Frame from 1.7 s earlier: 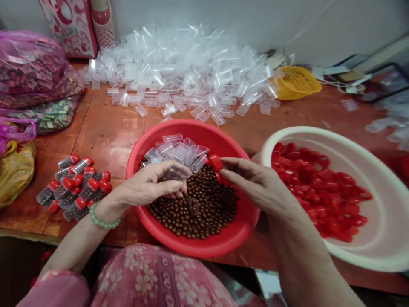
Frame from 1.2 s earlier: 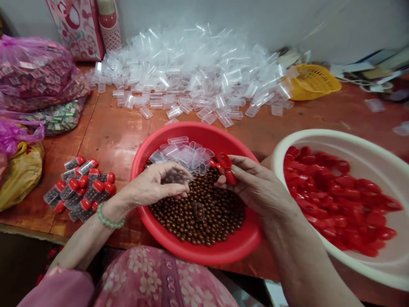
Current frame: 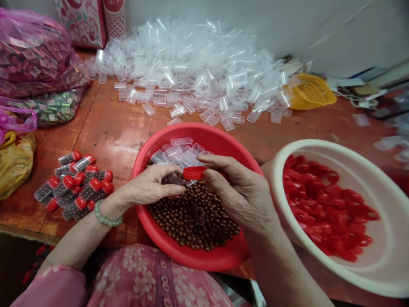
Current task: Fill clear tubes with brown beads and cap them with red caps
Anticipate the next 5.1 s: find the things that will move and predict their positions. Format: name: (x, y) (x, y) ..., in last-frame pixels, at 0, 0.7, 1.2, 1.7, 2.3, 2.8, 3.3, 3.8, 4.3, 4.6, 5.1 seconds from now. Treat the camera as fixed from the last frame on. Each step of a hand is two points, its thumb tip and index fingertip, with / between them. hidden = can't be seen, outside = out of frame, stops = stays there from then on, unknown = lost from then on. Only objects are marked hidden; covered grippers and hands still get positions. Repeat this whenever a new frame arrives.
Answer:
clear tube with brown beads: (174, 179) (170, 172) (168, 175) (168, 170) (167, 165) (169, 165) (169, 165) (168, 162) (168, 164) (166, 166) (168, 183)
red cap: (194, 173) (205, 156) (194, 169) (179, 159) (209, 133) (193, 142) (190, 140) (173, 152) (169, 153) (167, 155) (165, 167)
left hand: (191, 193)/(191, 186) (182, 164)/(188, 165) (179, 158)/(185, 165) (178, 161)/(182, 163) (167, 150)/(183, 157) (160, 141)/(184, 159) (172, 152)/(187, 158) (186, 170)/(187, 166) (183, 163)/(181, 166) (181, 166)/(182, 167) (161, 159)/(169, 169)
right hand: (203, 171)/(196, 159) (217, 158)/(210, 147) (200, 169)/(200, 165) (187, 142)/(184, 147) (203, 139)/(214, 128) (190, 145)/(194, 131) (188, 144)/(192, 130) (172, 153)/(173, 146) (157, 180)/(166, 143) (161, 174)/(162, 144) (156, 188)/(154, 159)

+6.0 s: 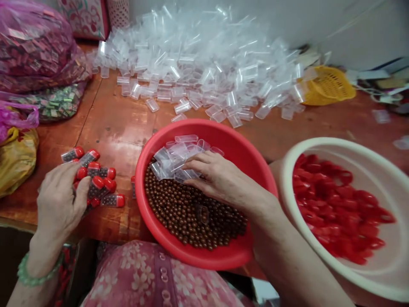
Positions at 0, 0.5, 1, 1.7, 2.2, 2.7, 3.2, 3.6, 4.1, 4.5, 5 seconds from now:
clear tube with brown beads: (203, 213) hidden hidden (191, 188) (181, 185) (179, 167) (183, 177) (178, 170) (181, 171) (180, 180) (179, 182)
red cap: hidden hidden hidden hidden hidden (224, 193) (209, 186) (194, 187) (216, 181) (202, 171) (190, 171)
red cap: hidden hidden hidden hidden (224, 169) (242, 182) (242, 177) (237, 178) (232, 180) (222, 171) (216, 167)
left hand: (91, 183)/(92, 168) (167, 171)/(179, 172) (173, 187)/(184, 177) (192, 196)/(203, 180) (196, 195)/(203, 188) (196, 191)/(199, 167) (209, 204)/(201, 173) (207, 189)/(192, 177) (201, 184)/(195, 180) (202, 194)/(194, 187) (197, 195)/(192, 190)
right hand: (185, 177)/(182, 173) (200, 205)/(194, 193) (197, 208)/(193, 199) (215, 192)/(212, 179) (230, 181)/(226, 176) (222, 191)/(221, 185) (223, 176)/(229, 165) (193, 194)/(190, 169) (214, 181)/(207, 171) (203, 176)/(201, 168) (195, 174)/(196, 166)

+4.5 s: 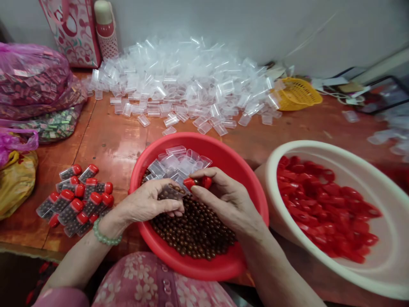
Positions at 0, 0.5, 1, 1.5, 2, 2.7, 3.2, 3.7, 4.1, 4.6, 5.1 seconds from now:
clear tube with brown beads: (171, 193) (167, 193) (164, 190) (162, 190) (165, 196) (177, 218) (165, 210) (168, 208) (169, 208) (169, 206) (170, 203)
red cap: (189, 182) (174, 183) (178, 188) (173, 185) (175, 181) (189, 211) (167, 204) (167, 206) (172, 205) (187, 202) (177, 193)
red cap: (206, 182) (200, 179) (207, 183) (203, 181) (208, 170) (221, 198) (208, 197) (202, 200) (198, 203) (204, 201) hidden
left hand: (189, 205)/(184, 198) (186, 206)/(183, 201) (184, 202)/(181, 199) (184, 201)/(182, 196) (178, 208)/(189, 197) (196, 222)/(199, 211) (190, 217)/(194, 215) (187, 216)/(185, 218) (188, 216)/(188, 218) (188, 196)/(181, 217) (178, 184)/(183, 212)
right hand: (191, 188)/(188, 180) (183, 187)/(183, 179) (190, 192)/(192, 186) (187, 190)/(188, 183) (191, 176)/(194, 159) (196, 202)/(201, 188) (189, 203)/(189, 196) (188, 208)/(183, 205) (186, 209)/(184, 206) (188, 213)/(183, 193) (169, 217)/(172, 180)

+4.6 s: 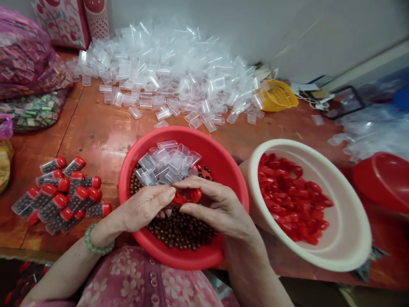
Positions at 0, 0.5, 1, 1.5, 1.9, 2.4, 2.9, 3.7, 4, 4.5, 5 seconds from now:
clear tube with brown beads: (169, 200) (166, 199) (162, 195) (164, 198) (161, 192) (158, 193) (160, 199) (72, 230) (36, 242) stops
red cap: (178, 198) (173, 189) (166, 179) (166, 183) (164, 178) (159, 180) (159, 185) (81, 227) (50, 243) stops
clear tube with brown beads: hidden hidden hidden hidden hidden hidden hidden (173, 176) (177, 185) (175, 198) (168, 217)
left hand: (178, 191)/(170, 212) (168, 178)/(172, 206) (155, 167)/(183, 182) (155, 167)/(185, 179) (148, 163)/(175, 188) (155, 168)/(162, 186) (155, 175)/(165, 175) (67, 204)/(71, 192) (144, 195)/(149, 187) (158, 210)/(156, 207) (156, 212)/(161, 213)
right hand: (178, 208)/(173, 188) (158, 212)/(163, 175) (146, 204)/(155, 167) (150, 200)/(150, 173) (147, 205)/(155, 168) (146, 205)/(148, 172) (144, 206)/(145, 176) (170, 184)/(173, 177) (175, 194)/(168, 179) (170, 201)/(179, 202) (167, 212)/(169, 213)

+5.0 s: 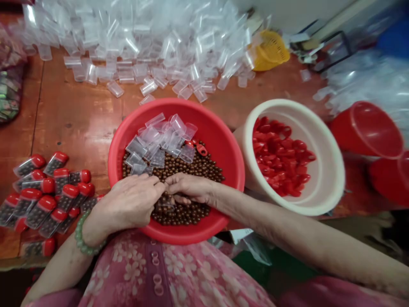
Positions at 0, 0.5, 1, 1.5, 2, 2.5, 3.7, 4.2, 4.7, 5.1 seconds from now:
clear tube with brown beads: (166, 201) (172, 193) (163, 190) (160, 177) (150, 173) (150, 170) (150, 176) (146, 174) (150, 177) (142, 173)
red cap: hidden hidden hidden (203, 145) (182, 183) (171, 184) (153, 163) (146, 164) (147, 168) (142, 162)
left hand: (154, 200)/(158, 200) (165, 194)/(182, 177) (167, 191)/(176, 180) (169, 186)/(175, 177) (168, 179)/(164, 171) (167, 178)/(161, 158) (170, 180)/(166, 179) (167, 177)/(164, 177) (172, 186)/(173, 178) (171, 176)/(169, 170)
right hand: (164, 197)/(166, 197) (164, 186)/(162, 188) (200, 163)/(195, 165) (203, 153)/(201, 153) (181, 187)/(177, 170) (170, 188)/(162, 179) (151, 192)/(153, 159) (147, 184)/(145, 154) (145, 192)/(138, 160) (145, 185)/(145, 145)

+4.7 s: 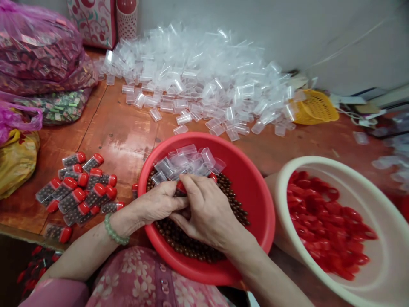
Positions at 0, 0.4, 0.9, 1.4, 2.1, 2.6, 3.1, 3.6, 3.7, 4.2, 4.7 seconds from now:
clear tube with brown beads: (181, 194) (182, 189) (184, 193) (183, 195) (165, 199) (133, 204) (91, 211) (37, 220) stops
red cap: (181, 185) (185, 179) (187, 184) (185, 186) (165, 186) (133, 191) (92, 199) (38, 208) stops
clear tube with brown beads: hidden hidden hidden hidden hidden hidden hidden (196, 196) (191, 195) (196, 212) hidden
left hand: (200, 208)/(201, 202) (205, 198)/(200, 193) (193, 203)/(194, 200) (195, 205)/(195, 202) (175, 174)/(179, 184) (119, 193)/(135, 193) (92, 194)/(96, 174) (191, 205)/(194, 200) (188, 201)/(191, 196) (185, 196)/(190, 194) (185, 195)/(191, 196)
right hand: (170, 207)/(173, 176) (171, 201)/(186, 165) (190, 189)/(184, 179) (174, 207)/(180, 176) (169, 201)/(173, 176) (220, 176)/(212, 174) (216, 162)/(224, 152) (202, 201)/(194, 196) (204, 203)/(195, 201) (201, 212)/(197, 215) (183, 222)/(171, 209)

